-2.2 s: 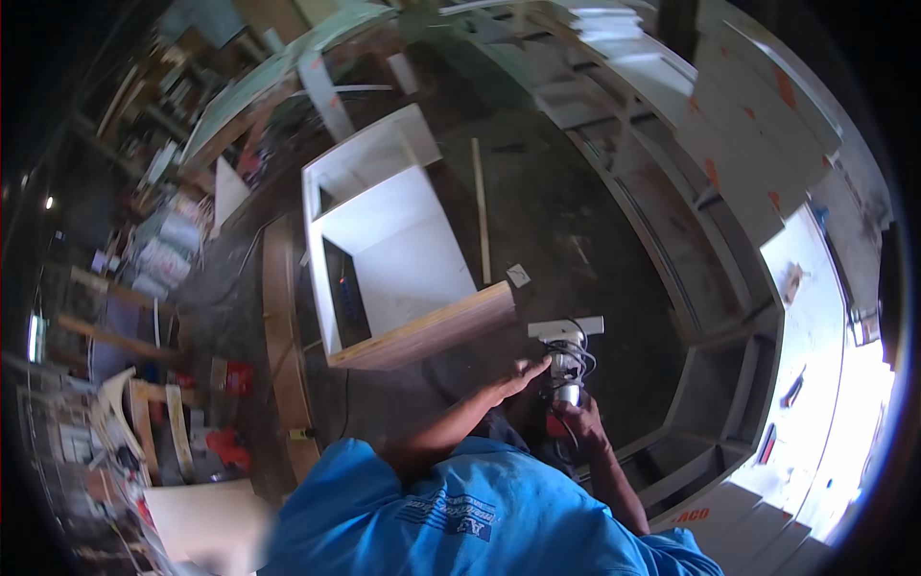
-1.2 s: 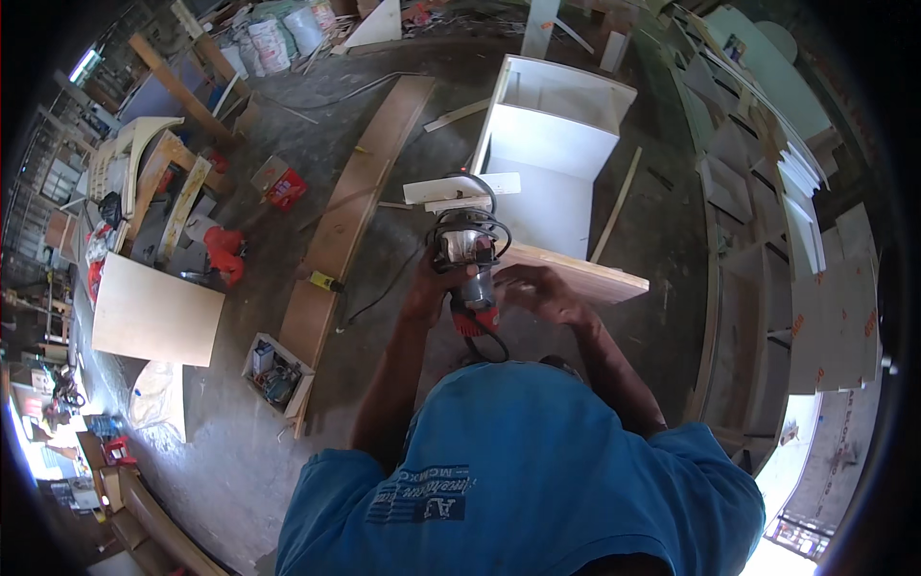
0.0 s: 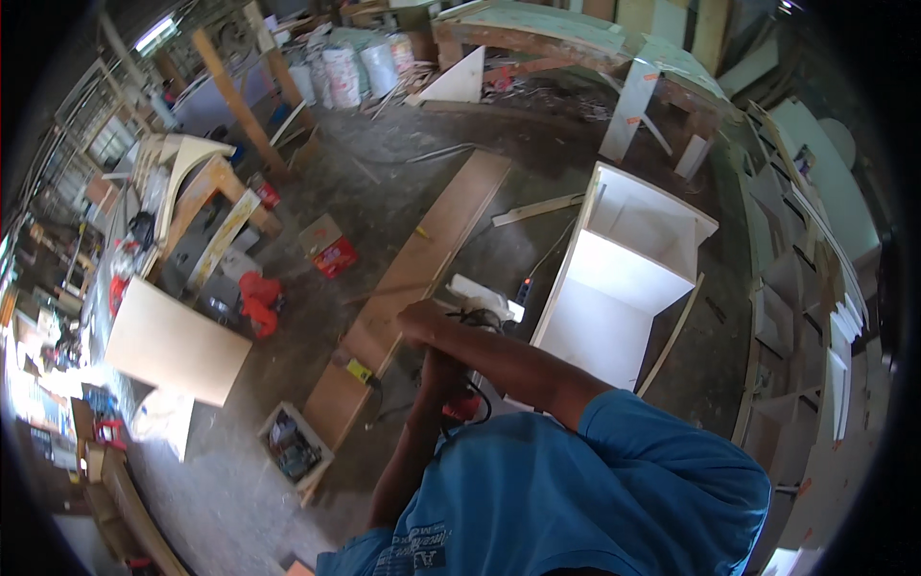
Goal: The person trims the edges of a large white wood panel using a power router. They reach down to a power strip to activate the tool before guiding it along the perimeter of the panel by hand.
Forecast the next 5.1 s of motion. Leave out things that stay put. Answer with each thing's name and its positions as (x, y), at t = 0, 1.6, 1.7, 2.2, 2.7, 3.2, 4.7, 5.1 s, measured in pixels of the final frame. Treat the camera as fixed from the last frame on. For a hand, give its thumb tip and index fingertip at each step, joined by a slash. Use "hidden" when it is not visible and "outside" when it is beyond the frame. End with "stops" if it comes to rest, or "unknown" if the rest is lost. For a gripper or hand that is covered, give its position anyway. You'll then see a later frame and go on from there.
red and silver power router with cord: (468, 360) (435, 101) (439, 100) (501, 80) (500, 54) (509, 37) (505, 71) (504, 62)
left hand: (470, 350)/(462, 329) (420, 105)/(433, 106) (425, 104)/(436, 106) (480, 82)/(491, 104) (479, 45)/(500, 53) (495, 27)/(522, 36) (488, 57)/(516, 77) (487, 58)/(512, 71)
right hand: (412, 337)/(411, 329) (452, 103)/(439, 112) (455, 101)/(445, 109) (501, 89)/(511, 98) (505, 60)/(504, 66) (527, 54)/(514, 53) (572, 61)/(569, 66) (531, 81)/(528, 93)

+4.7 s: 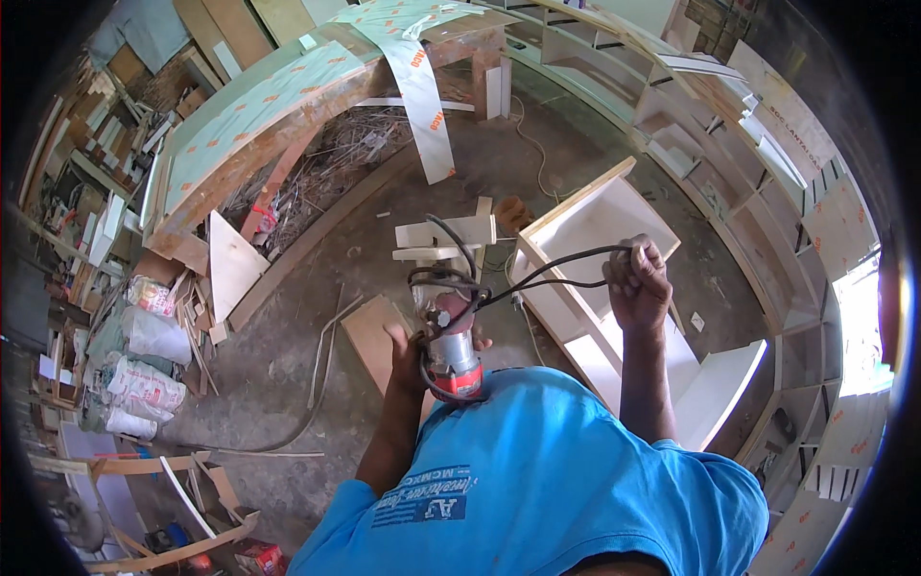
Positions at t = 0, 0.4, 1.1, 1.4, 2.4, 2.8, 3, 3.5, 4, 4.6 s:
red and silver power router with cord: (448, 320) (430, 307) (472, 332) (510, 324) (414, 284) (498, 327) (480, 322) (414, 288) (506, 341) (416, 310)
left hand: (387, 325)/(463, 303) (414, 346)/(453, 303) (434, 361)/(463, 291) (480, 372)/(481, 263) (406, 295)/(413, 268) (487, 365)/(453, 270) (479, 345)/(466, 302) (402, 301)/(416, 287) (459, 347)/(464, 285) (379, 304)/(428, 305)
right hand: (641, 248)/(634, 258) (561, 324)/(547, 332) (510, 305)/(486, 276) (504, 210)/(501, 210) (505, 339)/(504, 335) (484, 156)/(481, 170) (511, 104)/(503, 114) (503, 315)/(506, 317) (480, 113)/(485, 129) (687, 177)/(669, 177)

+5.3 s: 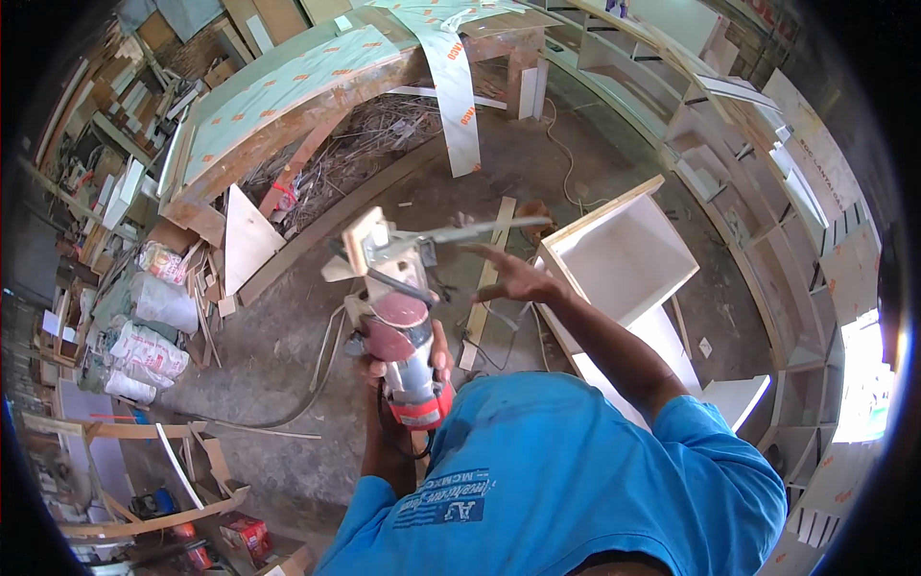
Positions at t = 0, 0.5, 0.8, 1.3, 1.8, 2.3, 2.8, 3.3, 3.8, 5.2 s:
red and silver power router with cord: (400, 328) (439, 393) (422, 358) (325, 324) (442, 345) (459, 383) (452, 389) (457, 385) (464, 381) (463, 377)
left hand: (373, 371)/(433, 299) (431, 429)/(462, 378) (413, 371)/(436, 355) (301, 338)/(342, 292) (417, 339)/(456, 333) (451, 380)/(472, 375) (443, 388)/(456, 385) (448, 384)/(465, 382) (455, 377)/(469, 381) (456, 374)/(471, 380)
right hand: (473, 295)/(467, 259) (445, 237)/(434, 235) (542, 189)/(529, 180) (581, 359)/(577, 339) (593, 525)/(595, 517) (545, 441)/(546, 438) (473, 346)/(473, 338) (500, 363)/(504, 359) (560, 404)/(561, 405) (563, 396)/(561, 401)

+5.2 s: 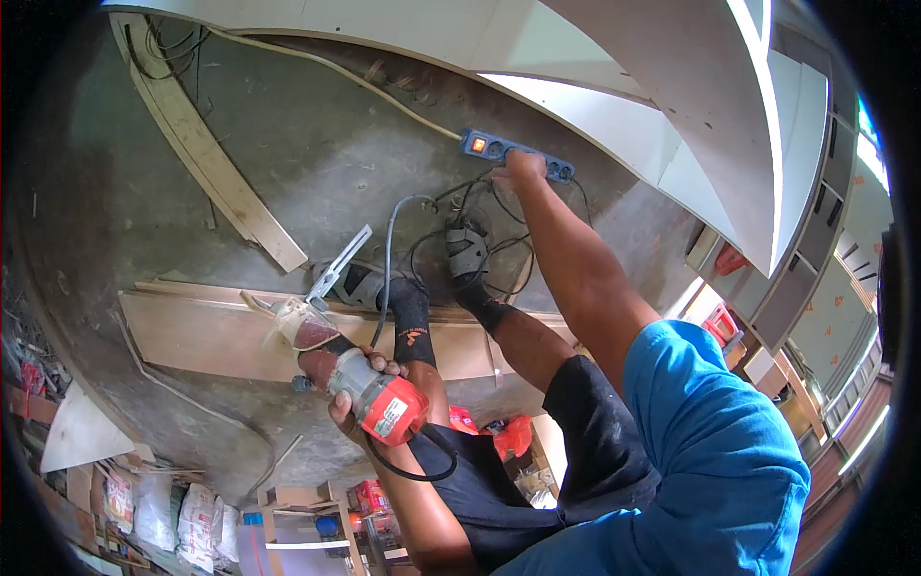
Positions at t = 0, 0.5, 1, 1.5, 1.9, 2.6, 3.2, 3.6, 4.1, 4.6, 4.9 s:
red and silver power router with cord: (350, 374) (345, 367) (331, 416) hidden hidden hidden hidden hidden hidden hidden hidden
left hand: (336, 400)/(363, 348) (337, 402)/(363, 343) (383, 465)/(358, 388) unknown
right hand: (512, 150)/(511, 155) (517, 145)/(526, 156) (375, 443)/(355, 341) unknown

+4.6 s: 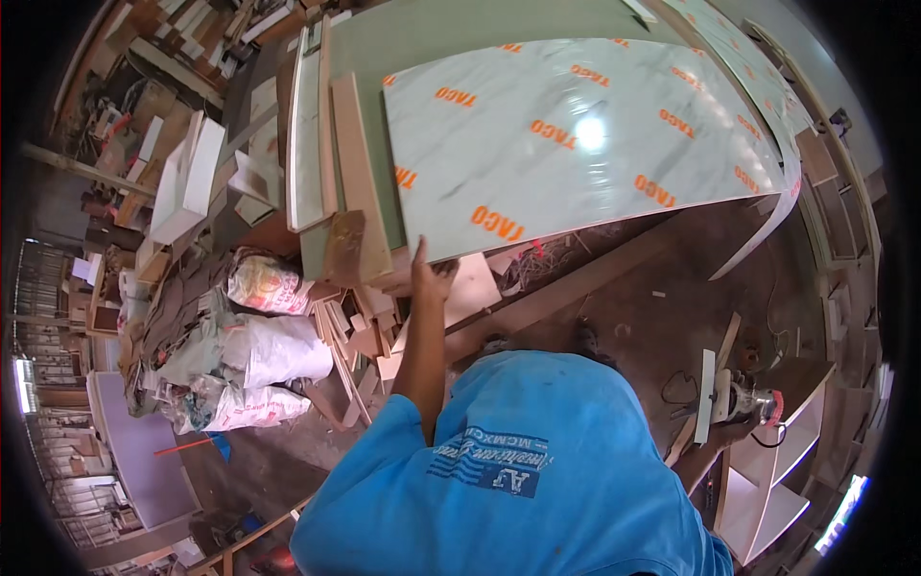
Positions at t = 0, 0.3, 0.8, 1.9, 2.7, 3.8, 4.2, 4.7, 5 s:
red and silver power router with cord: (741, 399) (674, 431) (563, 533) (507, 524) (421, 489) (429, 416) (451, 402) (393, 380) (376, 378)
large white marble-patterned panel with orange logos: (568, 137) (558, 139) (548, 146) stops
small dark brown wood piece: (344, 248) (344, 248) (344, 248) (216, 229) (176, 191) (174, 199) stops
left hand: (420, 234)/(437, 242) (430, 241)/(439, 244) (401, 259)/(420, 268) (216, 231)/(223, 227) (184, 207)/(190, 204) (460, 417)/(484, 400) (533, 404)/(530, 391) (449, 374)/(452, 366) (441, 367)/(435, 355)
right hand: (754, 401)/(743, 381) (696, 439)/(690, 420) (574, 540)/(576, 519) (519, 533)/(521, 513) (437, 506)/(442, 482) (427, 401)/(452, 399) (444, 388)/(461, 382) (368, 382)/(393, 365) (358, 377)/(385, 360)

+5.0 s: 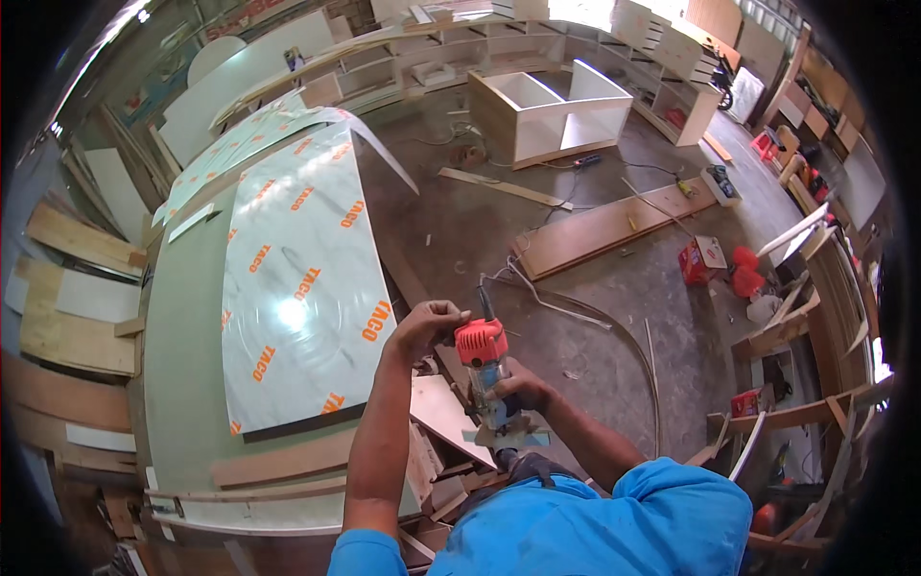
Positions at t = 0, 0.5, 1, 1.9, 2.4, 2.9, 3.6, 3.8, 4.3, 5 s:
red and silver power router with cord: (489, 377) (475, 335) (444, 362) (419, 382) (422, 379) (420, 368) (416, 347) (409, 338) (398, 316) (384, 285)
left hand: (464, 311)/(458, 321) (324, 360)/(325, 376) (317, 355)/(290, 358) unknown
right hand: (491, 395)/(475, 380) (464, 354)/(463, 335) (424, 373)/(433, 353) (398, 396)/(402, 368) (398, 390)/(408, 361) (396, 381)/(405, 352) (395, 361)/(403, 335) (390, 353)/(401, 327) (379, 332)/(388, 312) (368, 301)/(376, 284)

